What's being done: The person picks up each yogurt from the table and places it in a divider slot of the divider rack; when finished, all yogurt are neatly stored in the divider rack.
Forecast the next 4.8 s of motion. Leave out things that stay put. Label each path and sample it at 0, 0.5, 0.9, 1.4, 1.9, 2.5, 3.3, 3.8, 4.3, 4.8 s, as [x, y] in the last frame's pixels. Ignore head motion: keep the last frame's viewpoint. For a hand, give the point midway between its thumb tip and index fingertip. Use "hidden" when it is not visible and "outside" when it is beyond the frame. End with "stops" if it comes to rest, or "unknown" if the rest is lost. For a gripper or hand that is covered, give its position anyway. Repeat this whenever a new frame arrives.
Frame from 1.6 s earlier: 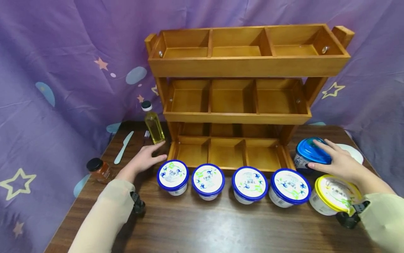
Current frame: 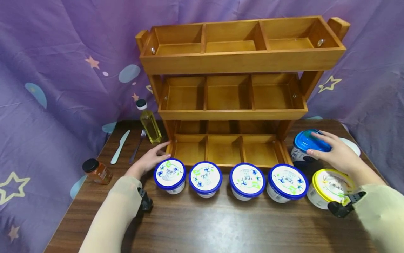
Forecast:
yogurt cup with light blue domed lid: [309, 145] [316, 144] [308, 142] [284, 145] [270, 148] stops
right hand: [311, 141] [320, 139] [313, 139] [288, 142] [274, 142] [271, 144] [311, 157] [328, 172] [331, 180] [331, 184]

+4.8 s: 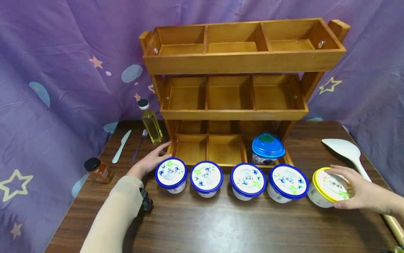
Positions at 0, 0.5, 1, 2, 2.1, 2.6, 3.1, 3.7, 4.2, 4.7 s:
yogurt cup with yellow-rimmed lid: [330, 188] [330, 172] [320, 152] [266, 146] [261, 146] [238, 147] [231, 146] [224, 146] stops
right hand: [331, 185] [330, 169] [323, 153] [271, 148] [265, 148] [242, 148] [232, 146] [226, 147] stops

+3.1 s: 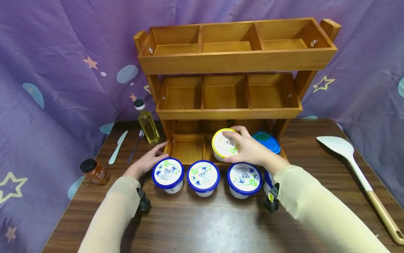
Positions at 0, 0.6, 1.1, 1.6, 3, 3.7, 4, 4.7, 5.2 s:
yogurt cup with yellow-rimmed lid: [227, 145] [221, 145] [219, 146] [221, 146] [231, 146] stops
yogurt cup with dark blue-rimmed lid: [268, 184] [268, 184] [268, 184] [268, 184] [268, 184] [289, 180] stops
right hand: [229, 145] [223, 146] [220, 149] [222, 148] [274, 155] [286, 178] [285, 180] stops

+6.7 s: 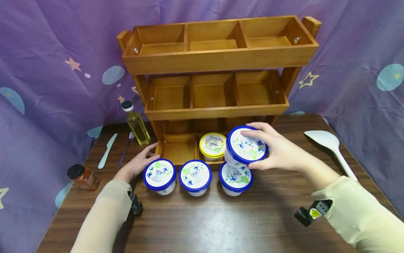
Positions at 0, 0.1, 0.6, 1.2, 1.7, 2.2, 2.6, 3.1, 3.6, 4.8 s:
yogurt cup with dark blue-rimmed lid: [246, 146] [238, 145] [205, 143] [184, 142] [178, 143] [177, 147] [176, 148] [175, 148] [176, 147] [178, 148]
right hand: [250, 150] [242, 150] [210, 146] [190, 144] [184, 146] [183, 148] [181, 149] [181, 149] [183, 148] [222, 154]

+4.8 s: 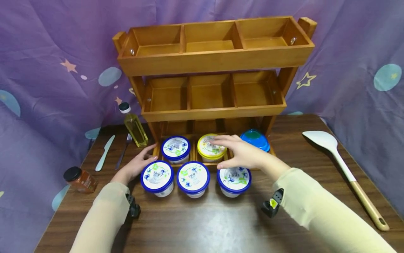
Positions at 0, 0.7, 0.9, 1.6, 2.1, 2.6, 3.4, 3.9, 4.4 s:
yogurt cup with dark blue-rimmed lid: [234, 179] [234, 178] [234, 178] [237, 173] [242, 151] [252, 120] [264, 93] [263, 92] [261, 89]
right hand: [220, 155] [239, 179] [238, 181] [241, 176] [247, 156] [258, 127] [268, 103] [266, 102] [264, 97]

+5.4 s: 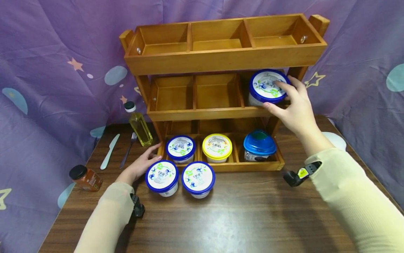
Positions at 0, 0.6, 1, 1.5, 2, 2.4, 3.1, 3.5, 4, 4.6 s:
yogurt cup with dark blue-rimmed lid: [198, 179] [198, 179] [198, 179] [198, 179] [198, 179] [197, 179] [196, 179] [198, 173] [203, 151] [214, 115]
right hand: [274, 94] [280, 105] [254, 128] [225, 153] [208, 173] [204, 179] [203, 182] [205, 176] [209, 156] [221, 122]

